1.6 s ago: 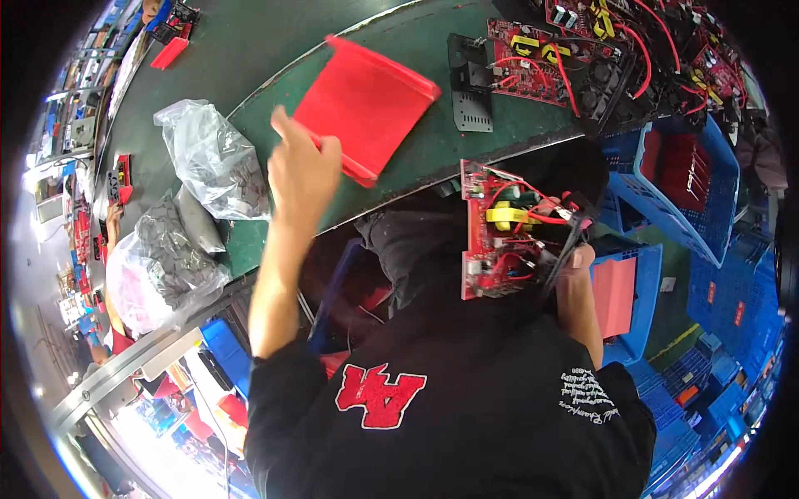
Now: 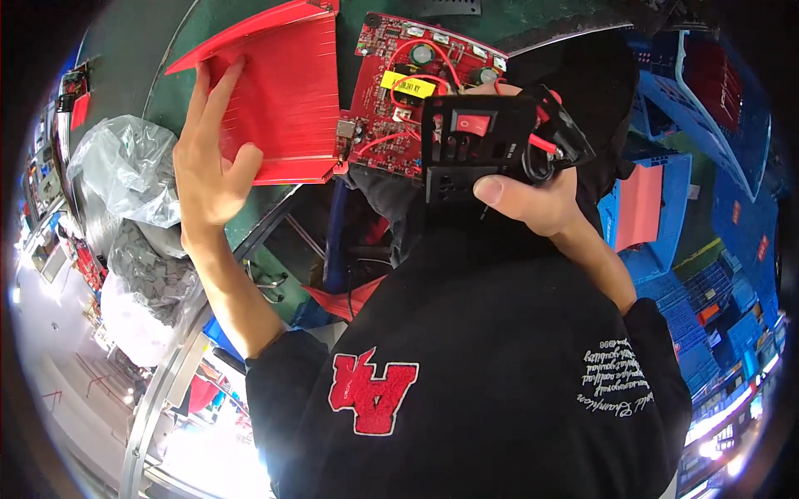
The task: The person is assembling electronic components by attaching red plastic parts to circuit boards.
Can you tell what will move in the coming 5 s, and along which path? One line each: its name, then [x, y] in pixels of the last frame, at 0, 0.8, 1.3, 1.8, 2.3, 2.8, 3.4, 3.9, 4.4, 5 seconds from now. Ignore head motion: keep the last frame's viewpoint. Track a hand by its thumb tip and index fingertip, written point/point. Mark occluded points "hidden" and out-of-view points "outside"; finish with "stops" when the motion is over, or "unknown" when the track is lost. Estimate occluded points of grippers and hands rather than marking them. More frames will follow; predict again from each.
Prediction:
red ribbed housing: [275, 100] [274, 101] [271, 101] [270, 92] [150, 108] [157, 68] hidden hidden hidden hidden
red circuit board with black panels: [418, 106] [394, 96] [412, 72] [394, 61] [229, 88] [227, 19] hidden hidden hidden hidden
red circuit board with black panels: hidden hidden hidden hidden hidden hidden hidden hidden [294, 191] [389, 140]
left hand: [243, 143]/[240, 59] [240, 141]/[236, 58] [239, 143]/[242, 58] [243, 145]/[242, 57] [208, 123]/[172, 105] [236, 53]/[274, 34] unknown
right hand: [481, 190]/[478, 86] [483, 187]/[489, 86] [465, 208]/[446, 84] [431, 199]/[416, 80] [286, 118]/[309, 67] unknown

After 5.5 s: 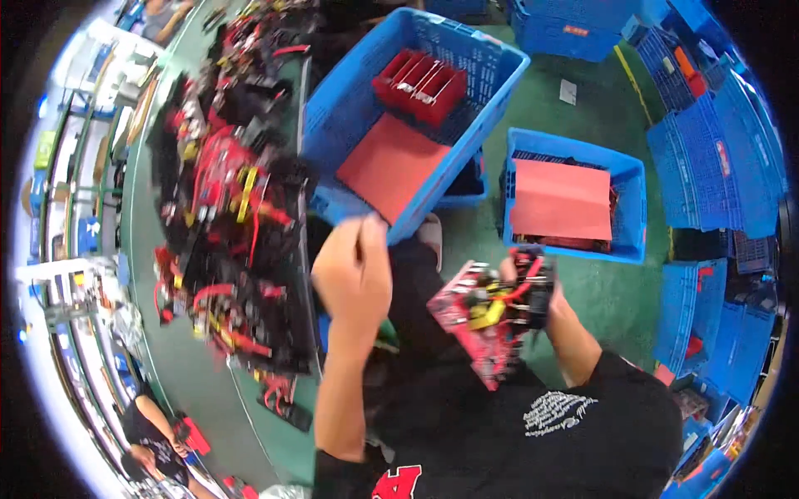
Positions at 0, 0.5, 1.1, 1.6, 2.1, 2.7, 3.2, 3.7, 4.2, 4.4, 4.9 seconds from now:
red circuit board with black panels: [489, 317] [567, 297] [508, 345] [343, 452] [346, 452] [336, 471] [348, 477] [355, 478] [334, 451] [323, 468] [313, 479]
red ribbed housing: hidden [407, 89] [311, 454] [311, 451] [322, 450] [325, 443] [331, 444] [326, 448] [319, 459] stops
left hand: [385, 222]/[379, 223] [437, 96]/[438, 92] outside [357, 458]/[344, 457] [326, 471]/[323, 478] [314, 469]/[324, 476] [312, 483]/[324, 490] [293, 449]/[287, 449] [332, 471]/[323, 464] stops
right hand: [557, 301]/[507, 268] [595, 288]/[581, 276] [487, 227]/[500, 261] [394, 389]/[348, 373] [402, 406]/[375, 376] [390, 426]/[366, 399] [398, 434]/[370, 403] [407, 436]/[378, 405] [395, 417]/[361, 379] [381, 440]/[356, 396] [383, 454]/[350, 417]

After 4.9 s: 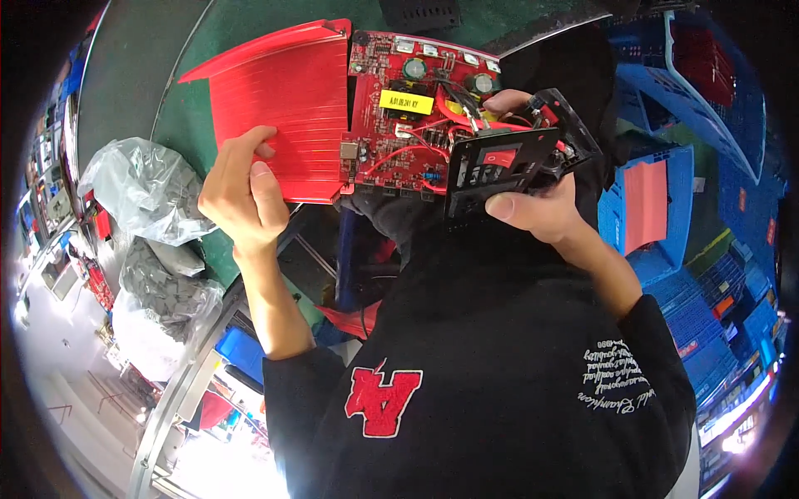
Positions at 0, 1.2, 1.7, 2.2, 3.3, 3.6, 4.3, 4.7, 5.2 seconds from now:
red circuit board with black panels: [418, 119] [422, 118] [417, 104] [423, 93] [358, 72] [256, 118] [199, 98] hidden hidden
red ribbed housing: [281, 115] [285, 111] [280, 109] [278, 109] [265, 104] [220, 121] [190, 113] outside hidden
left hand: [264, 160]/[273, 127] [261, 156]/[273, 123] [268, 162]/[274, 128] [265, 165]/[272, 129] [271, 155]/[264, 113] [265, 161]/[235, 121] [254, 110]/[289, 102] outside unknown
right hand: [492, 203]/[502, 94] [494, 200]/[499, 91] [485, 205]/[491, 94] [486, 206]/[483, 92] [416, 186]/[410, 79] [370, 148]/[377, 89] [290, 114]/[290, 31] unknown

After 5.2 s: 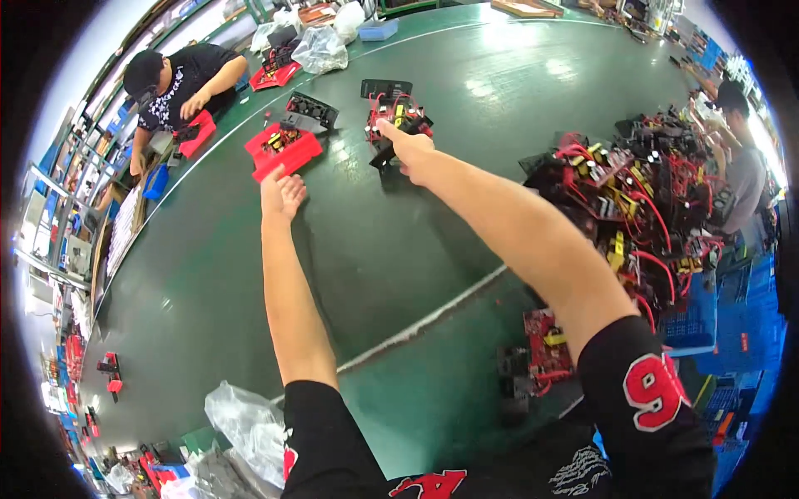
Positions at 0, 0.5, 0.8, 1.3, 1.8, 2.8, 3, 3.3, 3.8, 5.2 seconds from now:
red circuit board with black panels: [287, 132] [263, 149] stops
red ribbed housing: [285, 153] [178, 295] stops
red circuit board with black panels: [395, 121] [406, 157] [481, 393] [488, 490] [469, 458] [696, 403] [674, 431] [654, 444] [702, 426] [546, 444]
red ribbed housing: hidden hidden hidden hidden hidden hidden hidden [658, 292] [687, 343] [395, 435]
left hand: [284, 164]/[292, 171] [311, 158]/[320, 174] [292, 291]/[355, 274] [414, 490]/[396, 472] [431, 411]/[380, 388] [679, 356]/[662, 384] [661, 304]/[658, 280] [651, 301]/[652, 286] [686, 341]/[682, 337] [422, 463]/[408, 466]
right hand: [377, 130]/[391, 149] [414, 117]/[410, 132] [549, 251]/[536, 277] [487, 435]/[475, 421] [459, 458]/[459, 425] [653, 431]/[652, 397] [656, 458]/[659, 438] [634, 472]/[639, 453] [677, 444]/[673, 425] [593, 451]/[570, 414]

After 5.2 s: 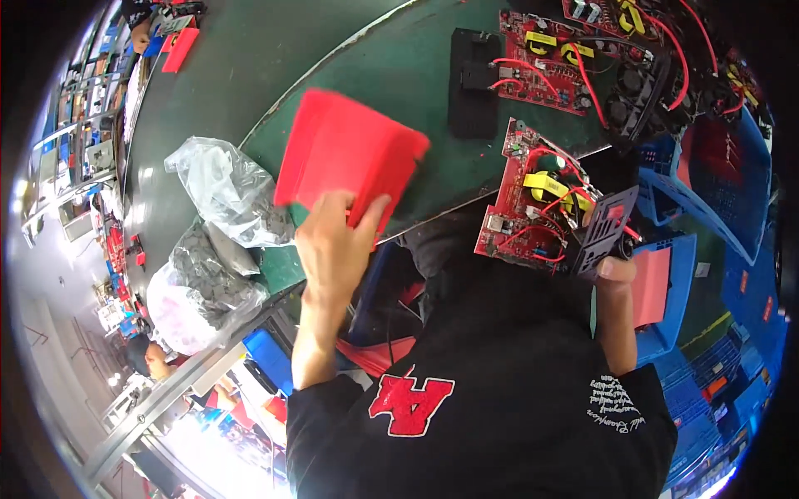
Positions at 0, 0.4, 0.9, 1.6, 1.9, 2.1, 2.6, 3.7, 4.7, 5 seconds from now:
red circuit board with black panels: [539, 202] [533, 200] [526, 200] [533, 196] [520, 204] [508, 192] [475, 199] [472, 197] [460, 191] [427, 178]
red ribbed housing: [350, 160] [345, 169] [363, 152] [373, 154] [378, 162] [381, 165] [373, 155] [351, 159] [324, 174] [353, 159]
left hand: [378, 202]/[359, 202] [341, 144]/[333, 186] [322, 182]/[304, 198] [322, 140]/[292, 145] [367, 113]/[354, 95] [377, 130]/[363, 109] [385, 149]/[371, 126] [380, 159]/[366, 132] [352, 164]/[338, 144] [332, 167]/[313, 157]
right hand: [606, 266]/[587, 202] [597, 259]/[579, 193] [589, 256]/[573, 191] [592, 256]/[580, 189] [581, 270]/[570, 201] [551, 262]/[553, 202] [503, 271]/[511, 220] [488, 279]/[495, 240] [468, 278]/[483, 224] [448, 234]/[479, 174]

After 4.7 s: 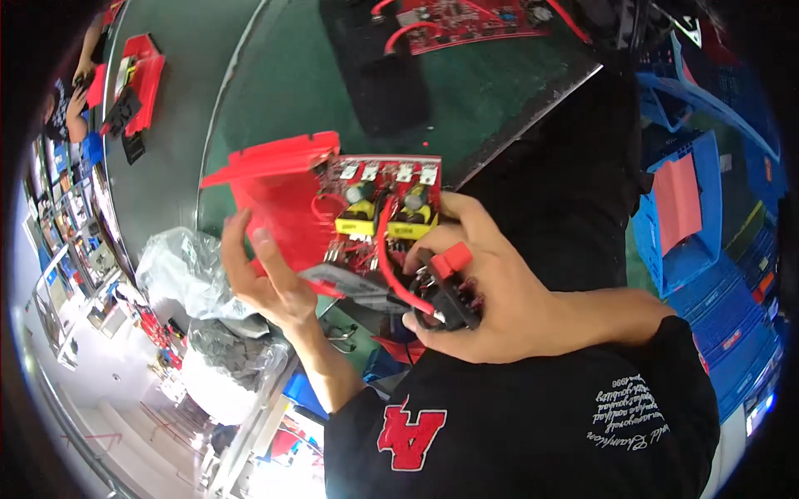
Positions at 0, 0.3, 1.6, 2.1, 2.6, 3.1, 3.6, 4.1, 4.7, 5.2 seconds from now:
red circuit board with black panels: [381, 225] [339, 224] hidden hidden hidden hidden hidden hidden hidden hidden
red ribbed housing: [285, 212] [305, 185] [124, 12] stops
red ribbed housing: hidden hidden hidden hidden hidden [742, 172] [402, 201] [256, 211] [238, 233] [238, 233]
red circuit board with black panels: [468, 21] [468, 21] [468, 21] [468, 21] [468, 21] [468, 21] [468, 21] [468, 21] [429, 1] [390, 116]
left hand: [272, 230]/[256, 211] [266, 228]/[251, 221] outside [178, 185]/[186, 184] [135, 181]/[133, 169] [559, 130]/[583, 71] [405, 231]/[356, 190] [256, 266]/[264, 260] [354, 56]/[328, 75] [279, 144]/[270, 119]
right hand: [424, 322]/[421, 255] [383, 282]/[398, 191] [649, 136]/[659, 124] [684, 27]/[672, 33] unknown

